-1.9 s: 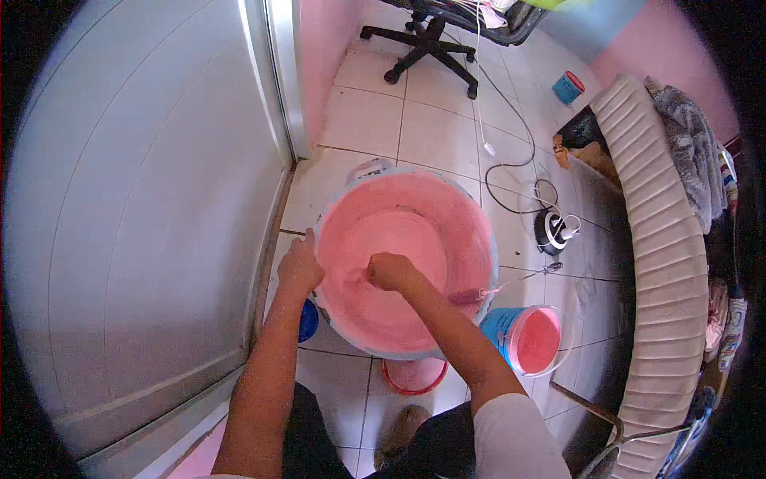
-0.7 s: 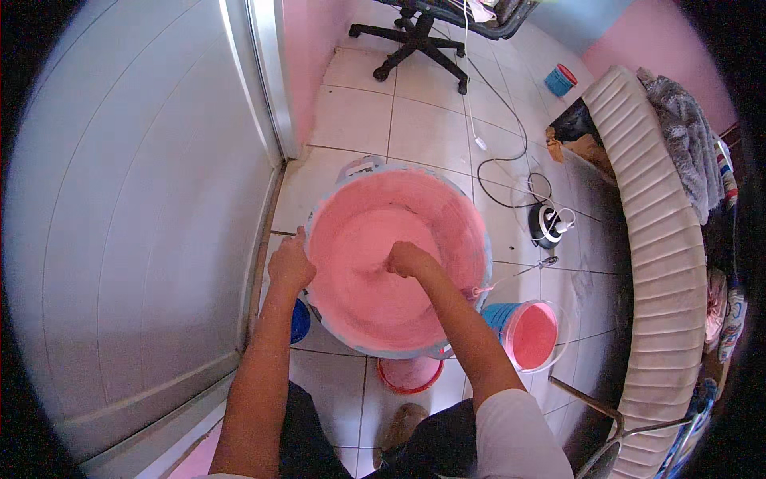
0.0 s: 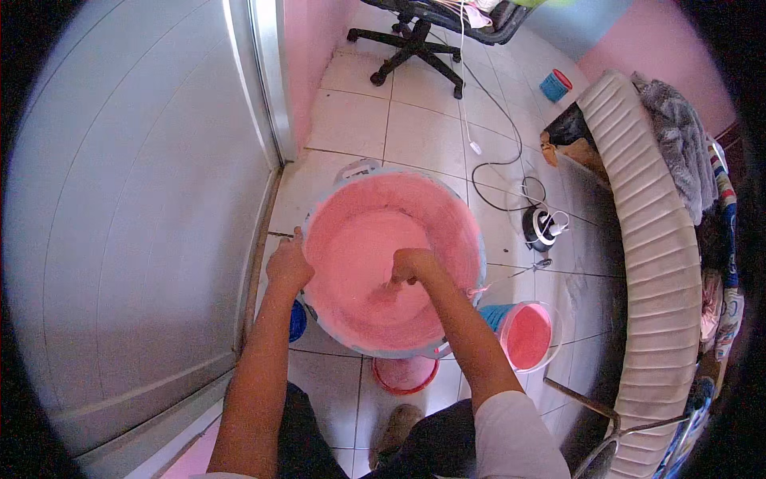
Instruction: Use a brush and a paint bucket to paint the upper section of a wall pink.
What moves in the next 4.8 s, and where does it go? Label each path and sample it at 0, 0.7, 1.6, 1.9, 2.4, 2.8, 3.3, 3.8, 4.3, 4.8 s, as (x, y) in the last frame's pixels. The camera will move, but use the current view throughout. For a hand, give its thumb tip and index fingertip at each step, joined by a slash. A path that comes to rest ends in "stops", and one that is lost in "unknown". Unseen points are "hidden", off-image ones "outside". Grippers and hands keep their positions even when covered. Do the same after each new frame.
paint brush coated in pink paint: (390, 287) (356, 275) (417, 227) (436, 252) (375, 296) (381, 236) (395, 286) (393, 275) (392, 288) (378, 259)
right hand: (398, 276)/(402, 273) (364, 270)/(373, 270) (419, 229)/(421, 230) (439, 235)/(442, 234) (406, 298)/(397, 300) (388, 248)/(386, 244) (391, 276)/(397, 274) (406, 264)/(407, 264) (399, 282)/(405, 278) (382, 258)/(390, 254)

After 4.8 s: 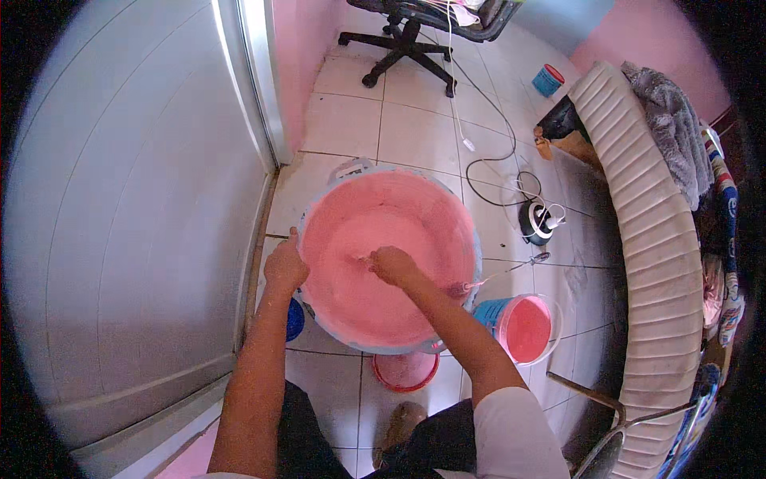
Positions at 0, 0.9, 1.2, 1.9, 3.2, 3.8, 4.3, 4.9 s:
paint brush coated in pink paint: (364, 260) (330, 255) (348, 288) (406, 219) (395, 278) (401, 280) (382, 289) (386, 270)
right hand: (368, 259)/(375, 255) (346, 250)/(355, 244) (358, 283)/(364, 270) (403, 226)/(402, 224) (396, 282)/(393, 278) (400, 279)/(402, 267) (387, 289)/(384, 280) (399, 275)/(402, 272)

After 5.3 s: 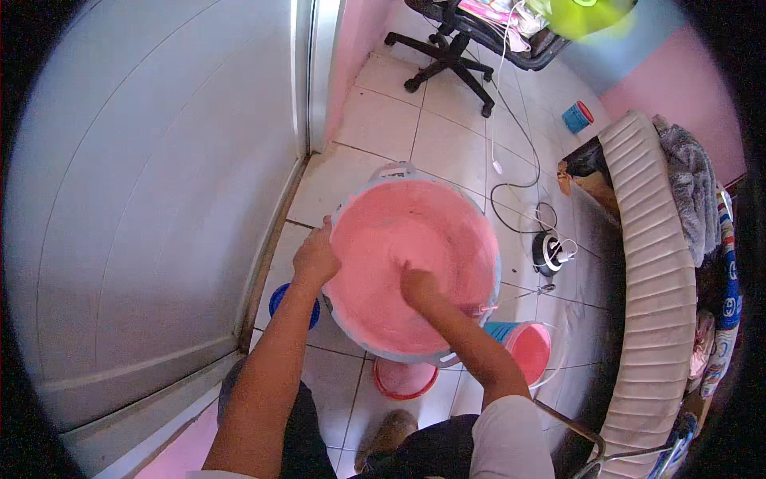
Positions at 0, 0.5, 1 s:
paint brush coated in pink paint: (405, 269) (405, 251) (414, 253)
right hand: (405, 281)/(403, 274) (412, 263)/(414, 256) (425, 265)/(414, 260)

